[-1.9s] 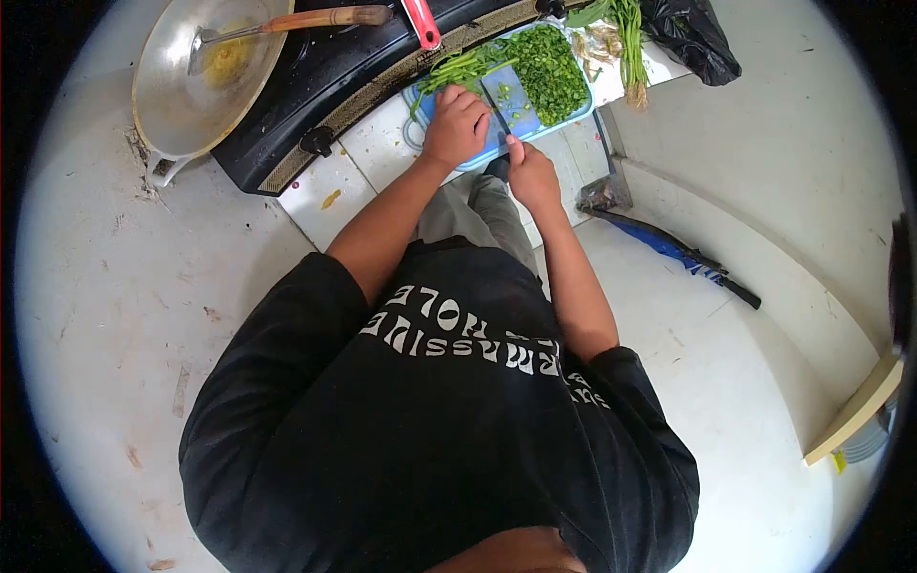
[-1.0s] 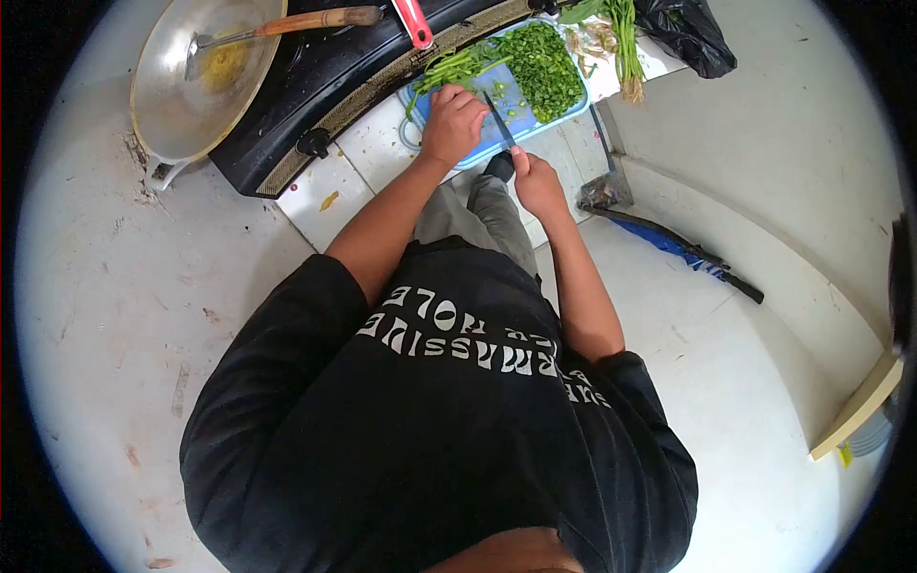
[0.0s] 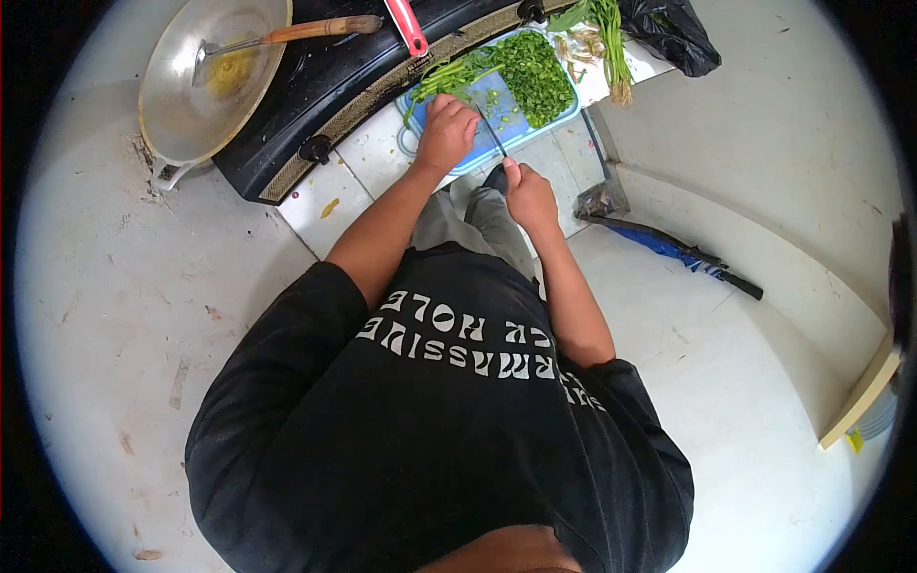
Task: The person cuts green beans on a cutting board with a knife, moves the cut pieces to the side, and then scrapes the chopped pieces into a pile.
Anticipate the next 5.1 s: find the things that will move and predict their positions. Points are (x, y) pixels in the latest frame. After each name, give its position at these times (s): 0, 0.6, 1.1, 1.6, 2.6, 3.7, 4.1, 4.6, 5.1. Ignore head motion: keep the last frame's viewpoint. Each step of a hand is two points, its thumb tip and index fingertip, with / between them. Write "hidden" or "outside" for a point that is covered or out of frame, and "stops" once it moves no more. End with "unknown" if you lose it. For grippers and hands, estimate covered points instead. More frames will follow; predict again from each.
kitchen knife with red handle: (497, 142) (500, 150) (508, 141) (509, 142) (510, 142) (530, 133) (525, 138) (509, 148) (531, 124)
left hand: (476, 122)/(477, 118) (477, 122)/(475, 120) (477, 126)/(478, 119) (481, 121)/(474, 114) (483, 121)/(473, 109) (472, 118)/(459, 112) (469, 130)/(450, 126) (463, 146)/(442, 130) (460, 148)/(439, 133)
right hand: (509, 160)/(514, 182) (509, 170)/(514, 189) (518, 159)/(519, 178) (522, 159)/(525, 176) (523, 156)/(527, 172) (545, 152)/(543, 170) (542, 154)/(543, 173) (526, 160)/(532, 171) (543, 135)/(544, 146)

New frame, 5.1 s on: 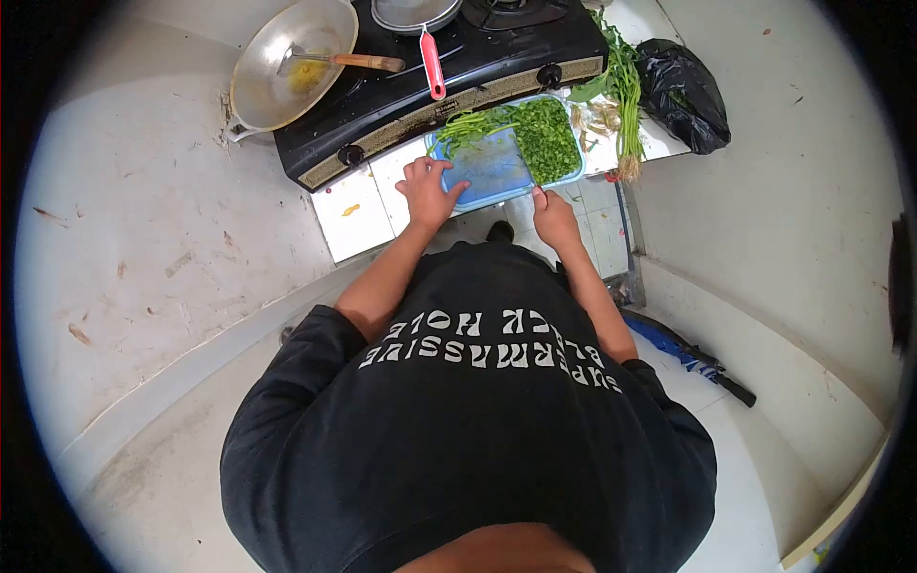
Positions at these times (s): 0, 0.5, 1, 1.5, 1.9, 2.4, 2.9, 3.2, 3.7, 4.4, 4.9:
kitchen knife with red handle: (530, 178) (536, 177) (577, 183) (569, 189) (528, 166) (516, 190) (509, 191) (507, 192) (508, 189) (502, 185) (502, 184)
green bean stalk: hidden hidden hidden (499, 120) (467, 177) (489, 164) stops
left hand: (465, 186)/(450, 170) (465, 185)/(453, 166) (492, 126)/(492, 126) (492, 134)/(489, 121) (464, 185)/(461, 173) (489, 172)/(489, 166) stops
right hand: (536, 188)/(540, 202) (544, 183)/(546, 196) (583, 202)/(579, 216) (574, 199)/(571, 211) (535, 172)/(537, 199) (528, 206)/(527, 221) (516, 207)/(517, 227) (514, 207)/(517, 224) (511, 205)/(514, 222) (504, 198)/(507, 216) (503, 198)/(508, 217)

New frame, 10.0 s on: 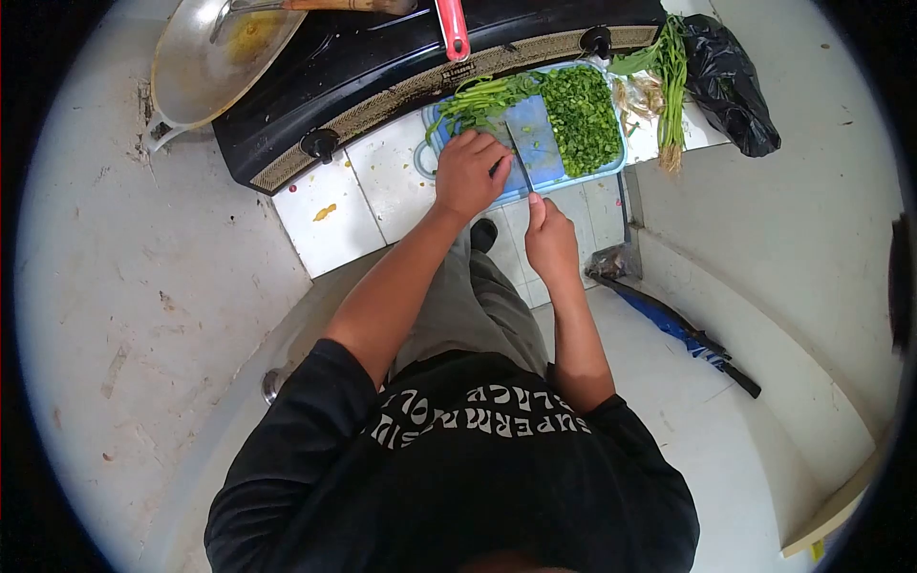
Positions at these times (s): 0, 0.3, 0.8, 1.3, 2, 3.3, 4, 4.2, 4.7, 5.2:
kitchen knife with red handle: (524, 173) (522, 166) (527, 182) (524, 183) (521, 174) (522, 183) (520, 182) (519, 182) (524, 201) (518, 187)
right hand: (532, 194)/(532, 214) (534, 187)/(533, 205) (537, 205)/(536, 221) (534, 209)/(533, 228) (528, 198)/(531, 214) (531, 206)/(531, 225) (529, 205)/(527, 225) (528, 203)/(528, 221) (535, 223)/(534, 242) (527, 211)/(527, 230)

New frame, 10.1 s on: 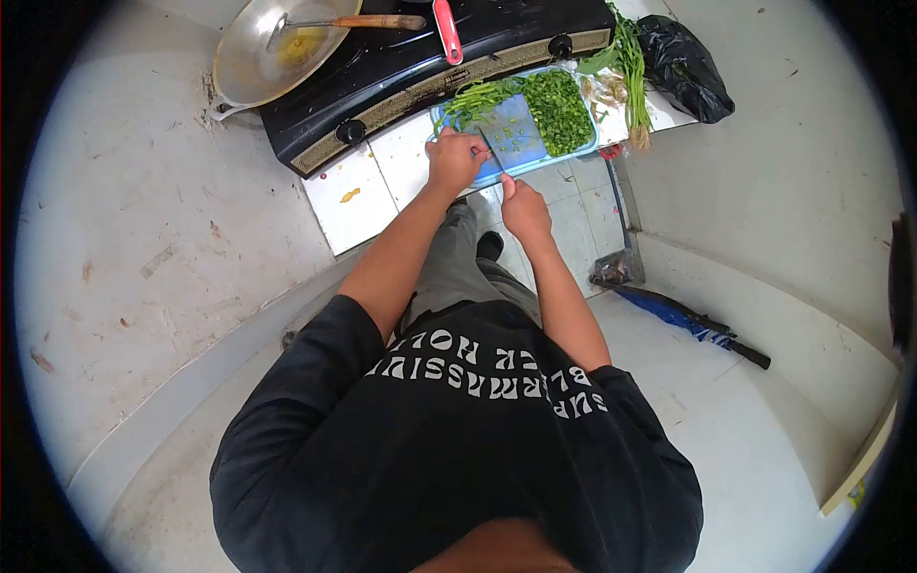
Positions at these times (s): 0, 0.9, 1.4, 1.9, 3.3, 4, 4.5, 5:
kitchen knife with red handle: (497, 162) (501, 162) (497, 162) (501, 168) (536, 150) (524, 158) (515, 166) (516, 161)
right hand: (506, 174)/(511, 194) (512, 174)/(513, 195) (508, 177)/(513, 196) (511, 181)/(516, 197) (546, 164)/(549, 179) (536, 172)/(537, 191) (525, 178)/(526, 196) (527, 174)/(530, 196)

